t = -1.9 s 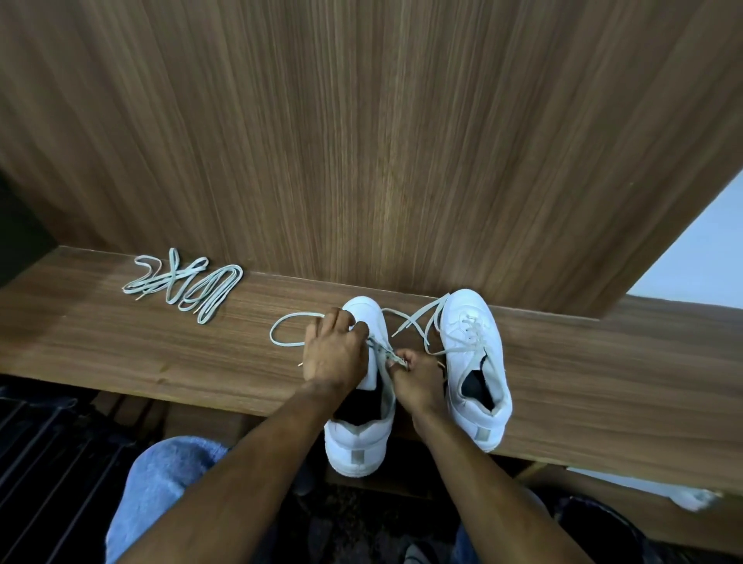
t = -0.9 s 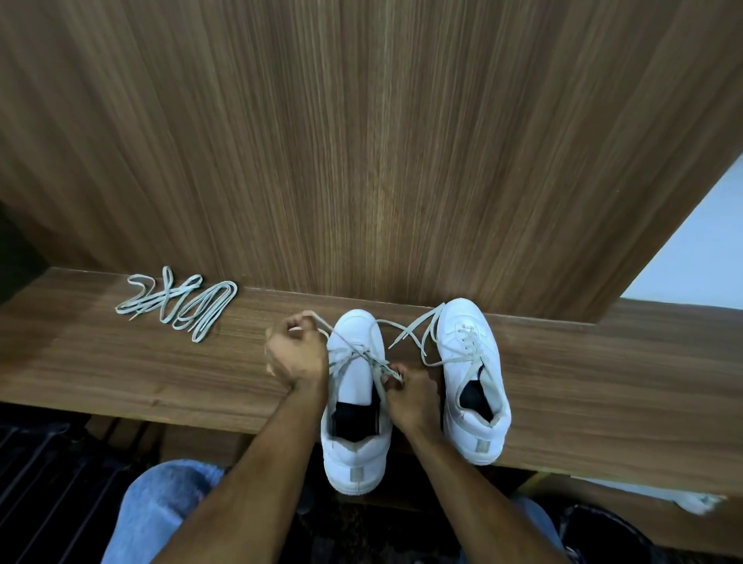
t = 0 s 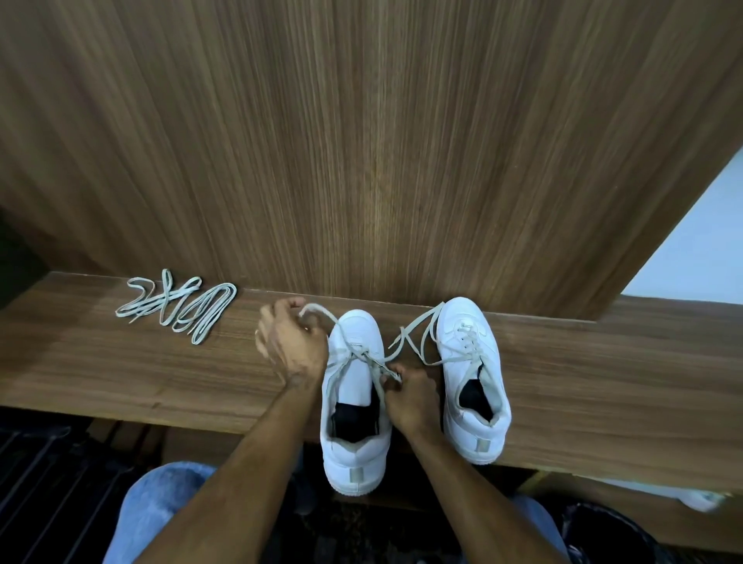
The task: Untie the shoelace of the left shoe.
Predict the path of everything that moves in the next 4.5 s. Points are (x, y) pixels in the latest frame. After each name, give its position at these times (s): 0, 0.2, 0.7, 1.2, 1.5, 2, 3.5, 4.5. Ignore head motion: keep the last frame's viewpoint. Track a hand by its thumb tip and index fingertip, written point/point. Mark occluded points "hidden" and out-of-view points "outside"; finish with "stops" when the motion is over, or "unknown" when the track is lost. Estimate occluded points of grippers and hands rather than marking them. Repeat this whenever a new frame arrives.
off-white shoelace: (347, 343) (355, 353) (341, 331) (352, 352) (326, 328) (311, 350) (310, 357) (346, 351)
left hand: (308, 313)/(302, 306) (359, 354)/(356, 340) (315, 287)/(313, 285) (355, 351)/(356, 343) (314, 297)/(312, 295) (335, 365)/(332, 363) (327, 372)/(328, 373) (328, 371)/(328, 374)
right hand: (386, 373)/(382, 365) (386, 374)/(383, 368) (388, 373)/(387, 381) (387, 374)/(383, 371) (386, 373)/(384, 372) (387, 376)/(383, 366) (355, 341)/(349, 345) (391, 299)/(388, 280)

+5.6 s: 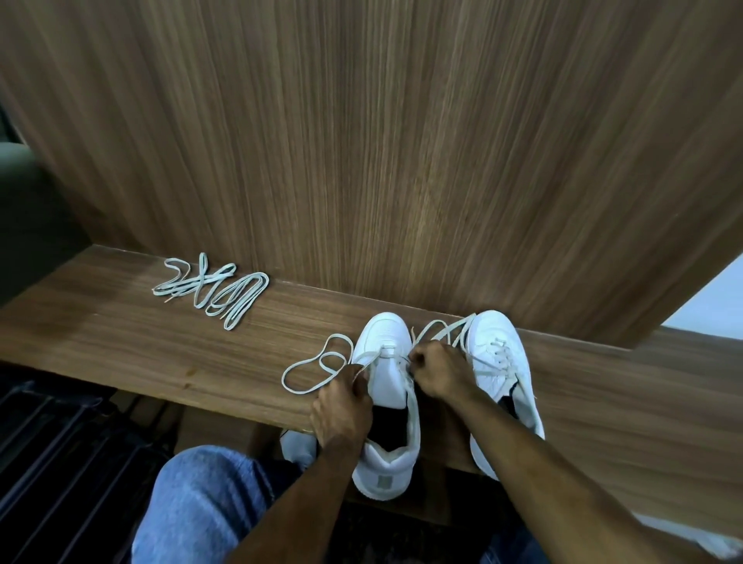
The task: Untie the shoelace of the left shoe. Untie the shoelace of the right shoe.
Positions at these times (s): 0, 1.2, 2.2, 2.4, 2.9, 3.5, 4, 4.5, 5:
white sneaker: (387, 406) (389, 406) (388, 406) (387, 407) (388, 406) (388, 406) (404, 409) stops
off-white shoelace: (377, 358) (399, 358) (407, 354) (425, 345) (434, 365) (428, 375) (432, 307) (425, 331) (562, 370)
left hand: (361, 371)/(360, 373) (361, 374)/(363, 376) (364, 372)/(362, 375) (364, 371)/(363, 374) (366, 370)/(363, 370) (364, 371)/(362, 375) (469, 347)/(461, 317) (418, 317)/(439, 332) (611, 370)/(614, 383)
right hand: (414, 364)/(408, 364) (409, 361)/(415, 371) (415, 363)/(411, 361) (422, 319)/(422, 332) (434, 342)/(430, 345) (437, 378)/(431, 372) (429, 295)/(431, 296) (448, 355)/(435, 344) (585, 411)/(565, 398)

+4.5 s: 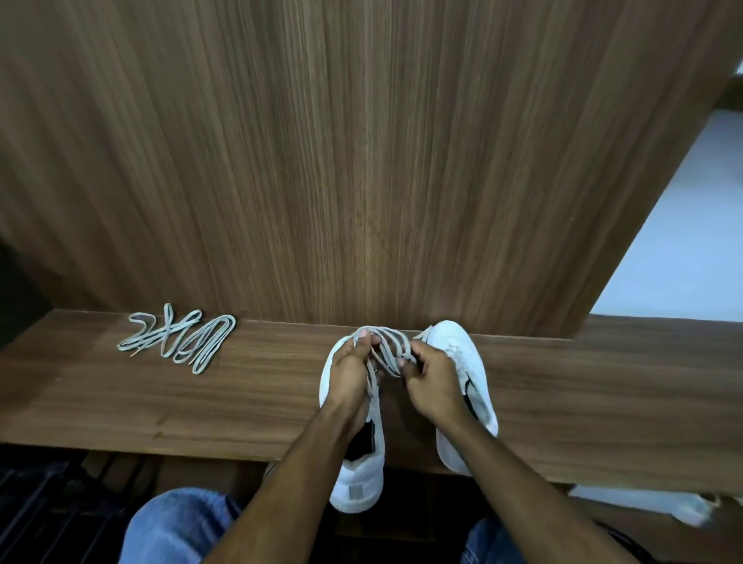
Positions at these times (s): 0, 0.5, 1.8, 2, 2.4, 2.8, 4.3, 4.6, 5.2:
white sneaker: (362, 430) (362, 430) (362, 430) (362, 430) (347, 416) (310, 394) (309, 400) stops
white sneaker: (469, 390) (469, 390) (469, 390) (469, 390) (456, 399) (432, 415) stops
off-white shoelace: (385, 348) (502, 363) outside stops
off-white shoelace: (454, 355) (454, 355) (454, 355) (454, 355) (454, 355) (454, 355) (412, 372) (422, 364) (426, 393)
left hand: (368, 332)/(388, 342) (534, 353)/(538, 365) (582, 407)/(585, 399) (482, 401)/(482, 392) (381, 445)/(379, 414) (380, 403)/(374, 396) (441, 384)/(437, 386) (412, 278)/(414, 282) (441, 414)/(428, 387)
right hand: (401, 363)/(388, 355) (521, 393)/(502, 384) (591, 435)/(579, 441) (483, 413)/(488, 387) (430, 429)/(446, 376) (422, 410)/(429, 394) (444, 391)/(444, 386) (443, 388)/(441, 382) (463, 384)/(463, 378)

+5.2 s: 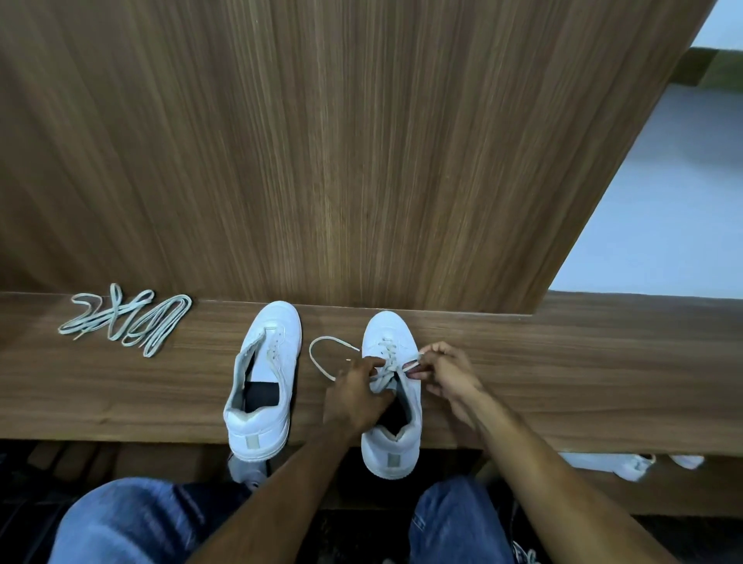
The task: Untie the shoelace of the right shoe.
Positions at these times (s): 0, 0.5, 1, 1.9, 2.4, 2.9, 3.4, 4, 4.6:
off-white shoelace: (383, 370) (388, 366) (414, 329) (415, 374) (403, 367) (410, 367) (403, 366) (394, 364) (364, 366)
left hand: (398, 389)/(386, 363) (390, 374)/(384, 374) (392, 371)/(391, 367) (375, 354)/(381, 346) (372, 374)/(387, 356) (392, 357)/(382, 357) (392, 371)/(392, 358) (384, 370)/(387, 351) (340, 300)/(342, 288)
right hand: (421, 360)/(420, 354) (398, 371)/(392, 366) (443, 258)/(446, 260) (442, 340)/(445, 318) (412, 386)/(409, 391) (410, 379)/(411, 385) (412, 383)/(412, 391) stops

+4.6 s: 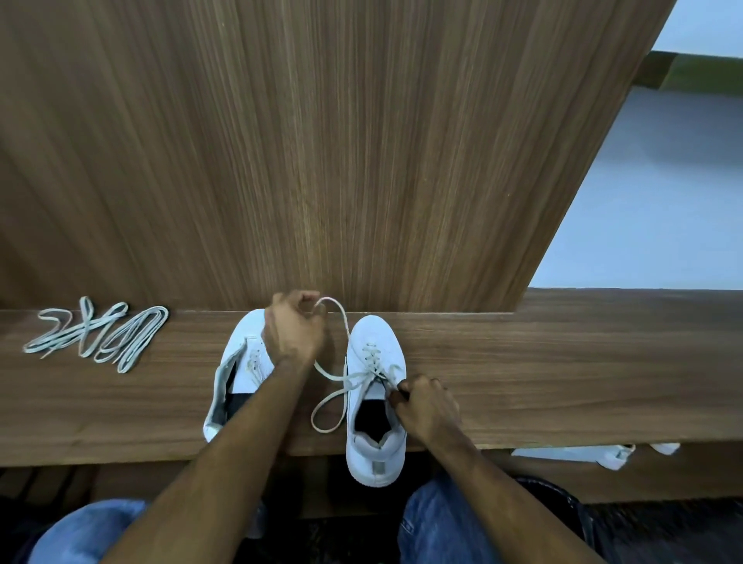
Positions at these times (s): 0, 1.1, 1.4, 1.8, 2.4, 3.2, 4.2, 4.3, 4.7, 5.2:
off-white shoelace: (348, 372) (365, 369) (356, 373) (352, 373) (364, 374) (356, 377) (365, 370) (381, 363) (380, 375) (364, 367)
left hand: (320, 306)/(322, 294) (372, 373)/(353, 377) (361, 379)/(333, 383) (360, 381)/(339, 394) (362, 383)/(350, 393) (360, 389)/(352, 395) (362, 386)/(353, 390) (362, 386)/(355, 390) (362, 386)/(351, 396) (348, 389)/(346, 398)
right hand: (392, 387)/(395, 395) (393, 387)/(399, 399) (390, 390)/(394, 378) (383, 386)/(369, 366) (377, 378)/(374, 365) (368, 383)/(369, 367) (388, 347)/(382, 350) (413, 321)/(407, 322) (399, 357)/(404, 347) (394, 379)/(392, 391)

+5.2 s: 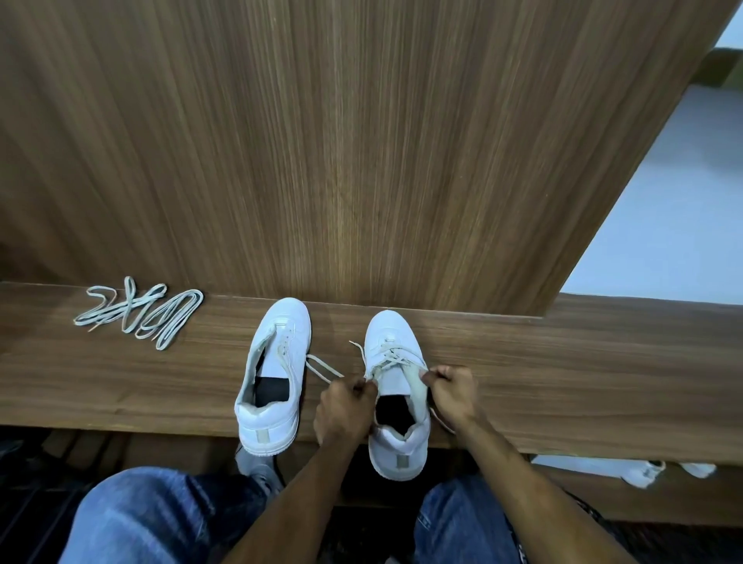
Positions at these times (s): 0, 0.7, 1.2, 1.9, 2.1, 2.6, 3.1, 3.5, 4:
off-white shoelace: (390, 361) (396, 366) (387, 358) (389, 361) (398, 363) (378, 363) (399, 371) (366, 361) (361, 357)
left hand: (373, 380)/(370, 390) (390, 368)/(392, 357) (377, 356)/(381, 344) (374, 340)/(373, 329) (394, 363)/(394, 355) (352, 311)/(350, 300) (395, 356)/(390, 348) (335, 270)/(335, 273) (380, 374)/(365, 376)
right hand: (419, 374)/(417, 386) (417, 380)/(416, 399) (417, 381)/(415, 399) (415, 382)/(417, 401) (416, 382)/(419, 402) (417, 381)/(417, 401) (416, 382)/(416, 402) (416, 382)/(416, 401) (413, 383)/(413, 392)

